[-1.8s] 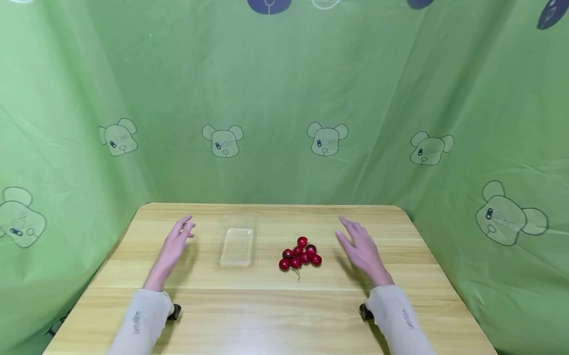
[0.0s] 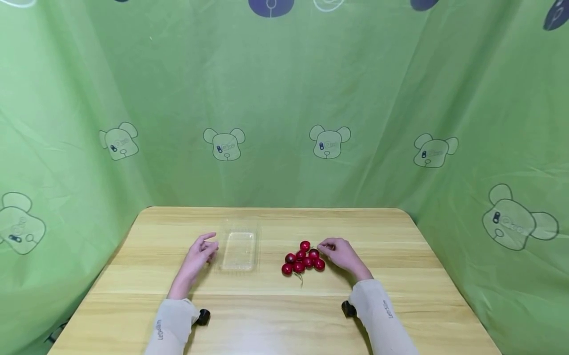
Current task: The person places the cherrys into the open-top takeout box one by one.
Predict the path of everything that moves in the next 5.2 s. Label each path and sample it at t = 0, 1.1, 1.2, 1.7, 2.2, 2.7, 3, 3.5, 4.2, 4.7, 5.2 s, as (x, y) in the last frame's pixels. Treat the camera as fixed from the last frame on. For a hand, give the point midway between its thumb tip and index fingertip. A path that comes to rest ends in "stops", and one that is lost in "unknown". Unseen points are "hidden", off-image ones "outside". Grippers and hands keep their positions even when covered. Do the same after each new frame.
red cherry with stem: (319, 264) (319, 264) (319, 264) (319, 264) (319, 264) (320, 264) (320, 264) (319, 259) (305, 242) (294, 237) (279, 232)
right hand: (331, 246) (329, 247) (329, 247) (330, 250) (331, 253) (331, 251) (332, 251) (333, 246) (326, 232) (316, 229) (303, 226)

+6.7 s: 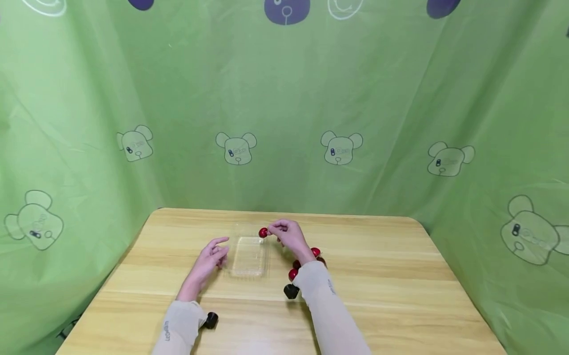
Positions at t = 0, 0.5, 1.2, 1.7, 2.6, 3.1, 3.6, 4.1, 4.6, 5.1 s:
right hand: (283, 226) (283, 228) (280, 229) (279, 229) (280, 228) (290, 225) (319, 228) (338, 238) (337, 247) (335, 250)

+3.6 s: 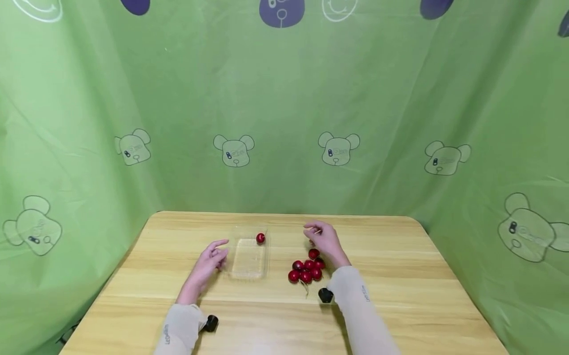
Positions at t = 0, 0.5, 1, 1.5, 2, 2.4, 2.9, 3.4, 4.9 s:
red cherry with stem: (309, 265) (309, 265) (309, 265) (309, 265) (309, 265) (308, 264) (308, 263) (307, 257) (286, 247)
right hand: (318, 229) (337, 239) (336, 247) (334, 250) (334, 252) (333, 252) (333, 250) (332, 244) (312, 232)

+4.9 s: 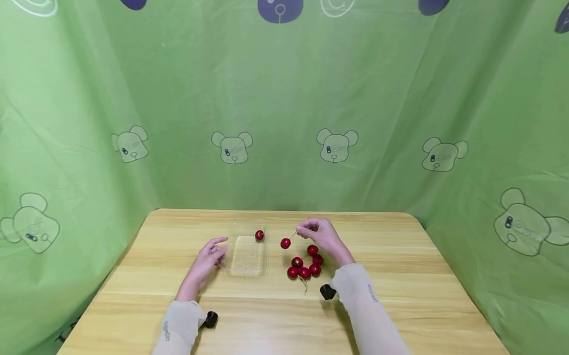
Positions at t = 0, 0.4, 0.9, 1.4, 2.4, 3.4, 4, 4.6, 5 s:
red cherry with stem: (285, 244) (274, 240) (269, 241) (264, 239) (259, 236) (259, 243) stops
right hand: (311, 228) (301, 227) (292, 229) (288, 229) (281, 228) stops

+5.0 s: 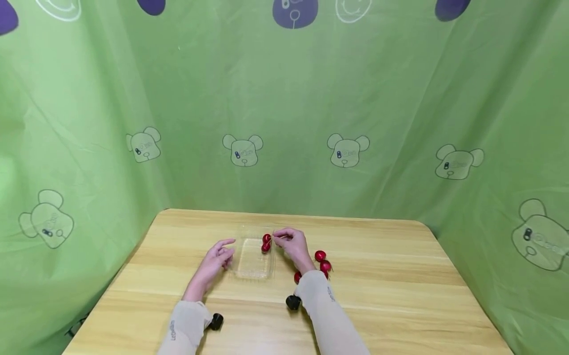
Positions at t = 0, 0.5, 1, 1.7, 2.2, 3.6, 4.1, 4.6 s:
right hand: (287, 235) (288, 235) (289, 236) (299, 229) (314, 227) (346, 257) (342, 260) (341, 260)

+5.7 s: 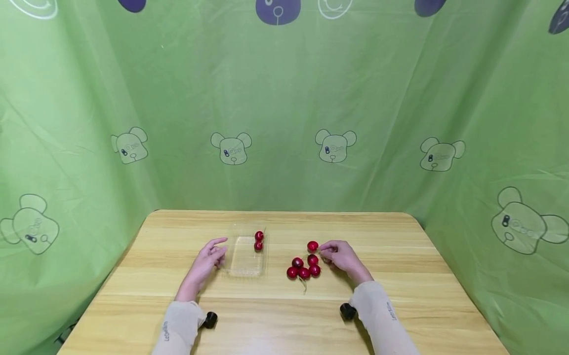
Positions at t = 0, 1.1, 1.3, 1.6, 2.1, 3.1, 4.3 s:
red cherry with stem: (312, 247) (319, 232) (317, 231) (312, 232) (306, 235) (302, 237) (275, 240)
right hand: (333, 250) (337, 239) (336, 237) (334, 235) (329, 234) (323, 234) (295, 236)

